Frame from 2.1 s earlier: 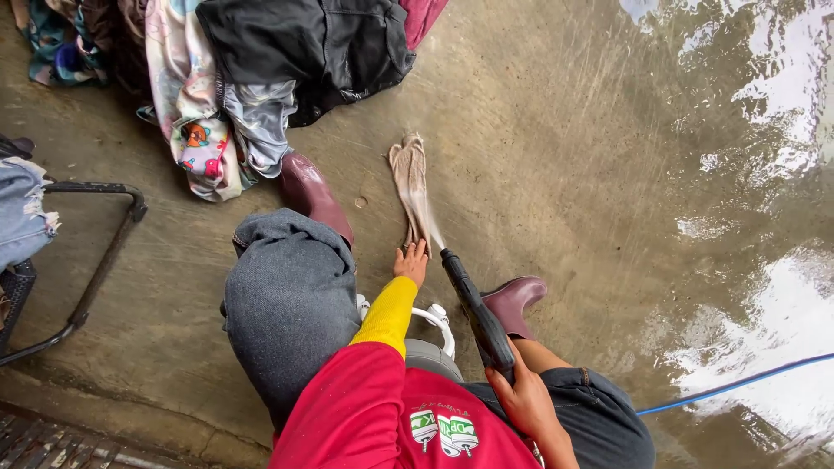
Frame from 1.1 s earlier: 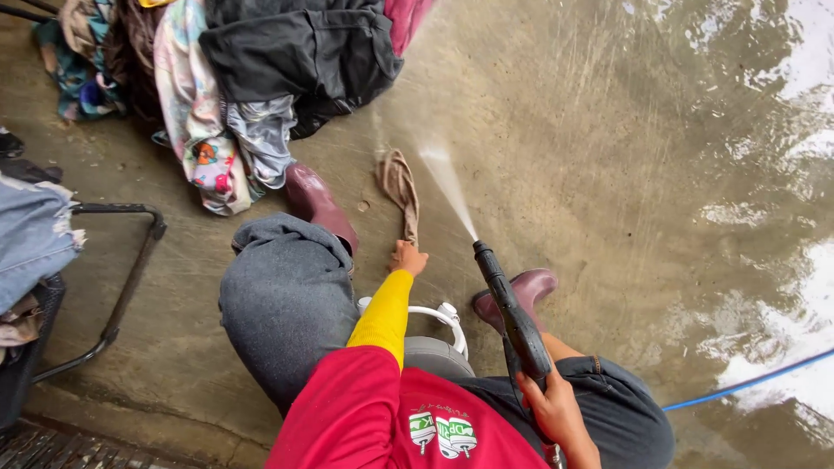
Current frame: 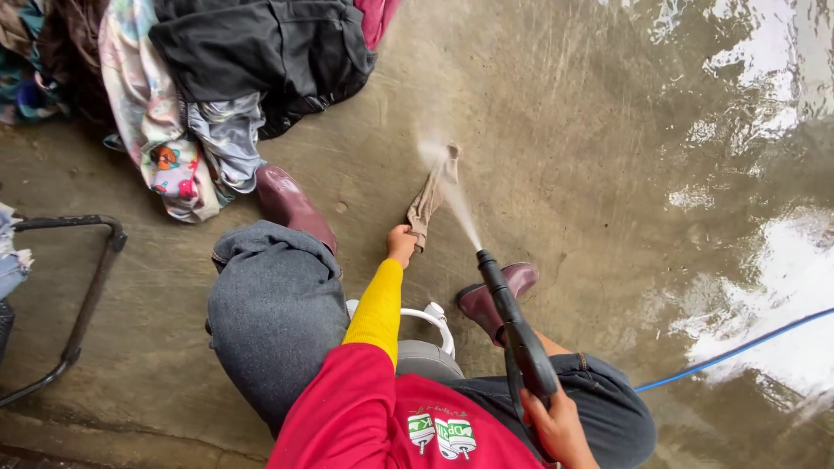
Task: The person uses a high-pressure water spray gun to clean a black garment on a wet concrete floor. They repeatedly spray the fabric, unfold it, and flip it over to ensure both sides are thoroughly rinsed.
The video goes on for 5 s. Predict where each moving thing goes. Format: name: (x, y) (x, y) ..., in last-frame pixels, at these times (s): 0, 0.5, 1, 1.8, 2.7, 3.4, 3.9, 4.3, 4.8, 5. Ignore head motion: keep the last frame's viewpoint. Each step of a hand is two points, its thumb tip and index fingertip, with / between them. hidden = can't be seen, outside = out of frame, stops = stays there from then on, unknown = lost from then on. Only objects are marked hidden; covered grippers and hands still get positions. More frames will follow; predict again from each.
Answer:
black pressure spray gun: (521, 339) (500, 312) (468, 333) (477, 305) (486, 287) (455, 305) (458, 333) stops
small beige cloth: (431, 195) (415, 192) (395, 195) outside hidden hidden hidden hidden hidden hidden
black garment: (263, 52) (263, 52) (263, 52) (263, 52) (263, 52) (236, 33) (496, 208) (447, 178) (493, 268) (500, 258)
left hand: (415, 236)/(414, 226) (406, 242)/(412, 242) (403, 245)/(404, 244) outside (230, 117)/(235, 100) (141, 107)/(290, 87) unknown
right hand: (524, 392)/(527, 403) (502, 357)/(505, 361) (477, 375)/(480, 339) (473, 293)/(476, 289) (489, 307)/(493, 301) (455, 306)/(466, 286) (463, 253)/(495, 212) (534, 232)/(540, 227) (555, 293)/(585, 272) (582, 278)/(586, 267)

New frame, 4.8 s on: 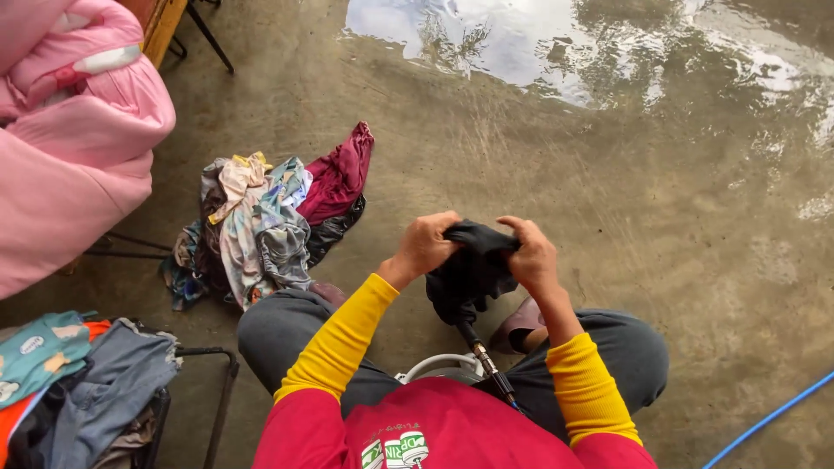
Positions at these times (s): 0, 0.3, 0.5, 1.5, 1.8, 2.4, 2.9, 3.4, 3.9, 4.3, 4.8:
black pressure spray gun: (470, 339) (470, 339) (470, 339) (455, 309) (472, 314) (480, 292) (466, 312) (465, 311) (473, 309) (469, 310) (485, 313)
black garment: (469, 267) (461, 252) (439, 211) (430, 213) stops
left hand: (470, 241)/(463, 231) (483, 216)/(479, 197) (398, 162)/(391, 147) (381, 277)/(382, 259) (380, 270)/(380, 249) (390, 267)/(389, 242) (384, 272)/(383, 245) (382, 279)/(379, 253) stops
right hand: (494, 248)/(496, 219) (512, 231)/(511, 224) (538, 181)/(535, 181) (445, 323)/(458, 314) (473, 339)/(486, 325) (505, 327)/(515, 309) (491, 331)/(499, 309) (498, 336)/(503, 311) (511, 336)/(513, 308) (505, 337)/(507, 306) (522, 339)/(524, 312)

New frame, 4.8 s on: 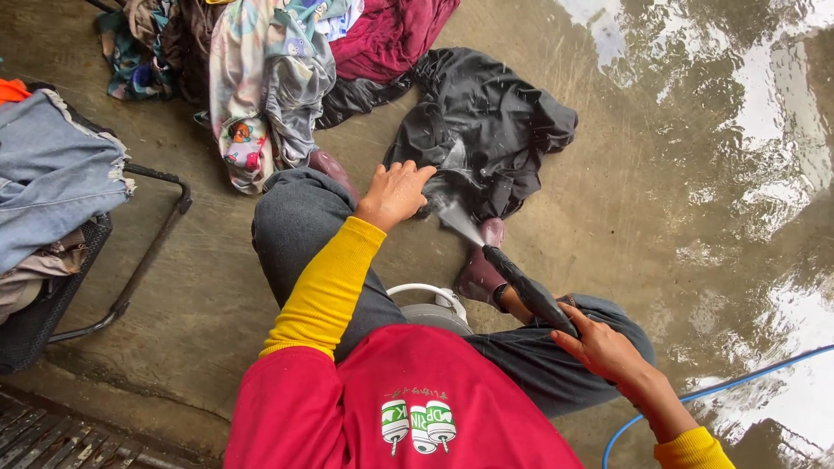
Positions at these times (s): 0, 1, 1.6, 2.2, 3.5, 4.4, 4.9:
black pressure spray gun: (533, 294) (536, 265) (550, 254) (560, 265) (568, 282) (527, 249) (509, 234)
left hand: (423, 201)/(431, 171) (419, 201)/(428, 172) (417, 200)/(423, 171) (414, 200)/(421, 172) (410, 200)/(417, 172) (404, 205)/(411, 177) (393, 233)/(401, 208)
right hand: (556, 334)/(560, 304) (538, 294)/(542, 307) (548, 279)/(551, 292) (560, 288)/(564, 299) (573, 302)/(577, 302) (505, 236)/(518, 208) (427, 211)/(428, 208)

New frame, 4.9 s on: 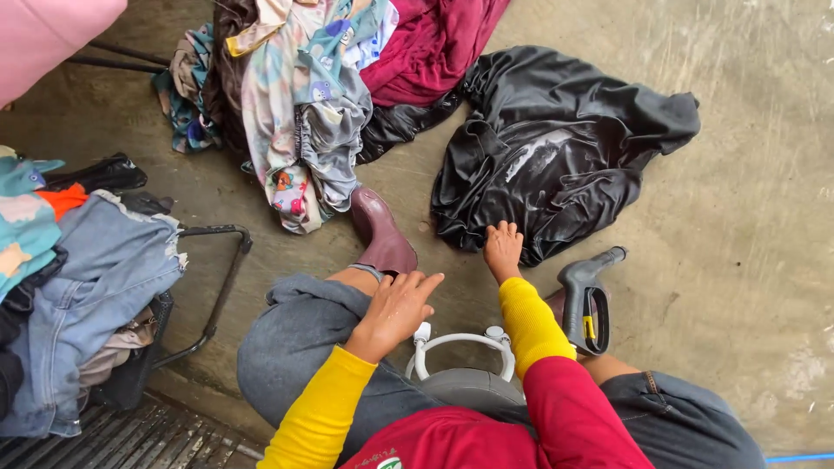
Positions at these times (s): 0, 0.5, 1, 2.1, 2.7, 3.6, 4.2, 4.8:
black garment: (554, 147) (564, 175) (560, 254) (531, 326) (522, 337) (579, 307) (506, 314) (528, 316)
left hand: (430, 308)/(441, 277) (498, 279)/(491, 243) (476, 265)/(476, 253) (528, 357)/(541, 332) (529, 319)/(511, 320) (462, 255)/(469, 246) (493, 321)/(488, 285) (525, 295)/(551, 305)
right hand: (487, 240)/(489, 236) (511, 264)/(515, 264) (550, 330)/(547, 336) (520, 312)/(534, 288) (507, 317)/(507, 300) (788, 403)/(804, 414) (519, 310)/(519, 297) (516, 319)/(510, 311)

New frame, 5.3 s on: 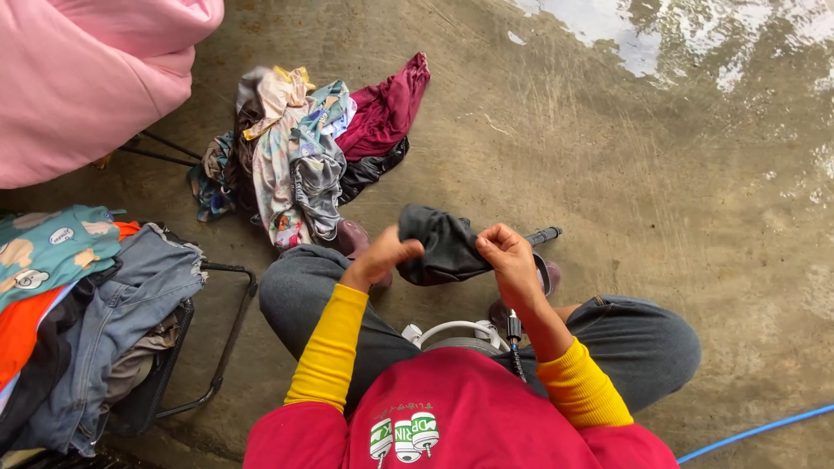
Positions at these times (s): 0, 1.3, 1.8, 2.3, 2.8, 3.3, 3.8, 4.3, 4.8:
black garment: (443, 246) (487, 229) (466, 214) (476, 226) (523, 230) (515, 188) (492, 187) (504, 197) (509, 216)
left hand: (433, 248)/(428, 231) (495, 261)/(488, 252) (377, 179)/(375, 179) (410, 214)/(415, 200) (483, 213)/(480, 208) (519, 146)/(515, 153) (482, 192)/(478, 164) (492, 175)/(497, 169) (430, 182)/(432, 178)
right hand: (477, 240)/(476, 241) (498, 216)/(486, 212) (536, 202)/(514, 196) (553, 211)/(537, 215) (599, 228)/(586, 234) (472, 241)/(492, 218) (551, 174)/(545, 178) (490, 228)/(531, 170) (598, 194)/(589, 174)

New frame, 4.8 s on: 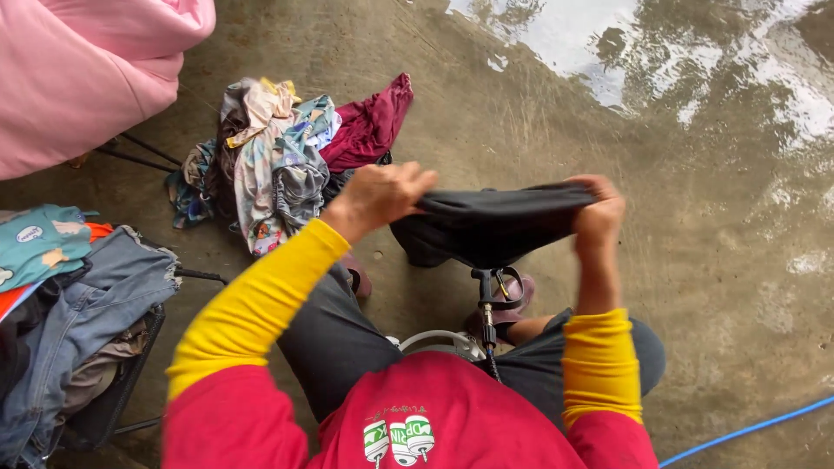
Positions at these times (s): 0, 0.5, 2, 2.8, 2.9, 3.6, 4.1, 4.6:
black pressure spray gun: (489, 281) (489, 281) (489, 281) (512, 282) (515, 282) (570, 211) (468, 226) (465, 242)
black garment: (489, 224) (475, 209) (543, 102) (463, 178) stops
left hand: (416, 184)/(417, 179) (376, 163)/(380, 154) outside (352, 239)/(359, 223) (353, 247)/(360, 232) (367, 236)/(372, 217) (372, 235)/(376, 216) (377, 236)/(381, 217)
right hand: (571, 202)/(563, 182) (599, 199)/(595, 187) outside (469, 297)/(484, 280) (485, 292)/(494, 286) (609, 297)/(642, 253) (577, 271)/(600, 246) (544, 289)/(538, 262)

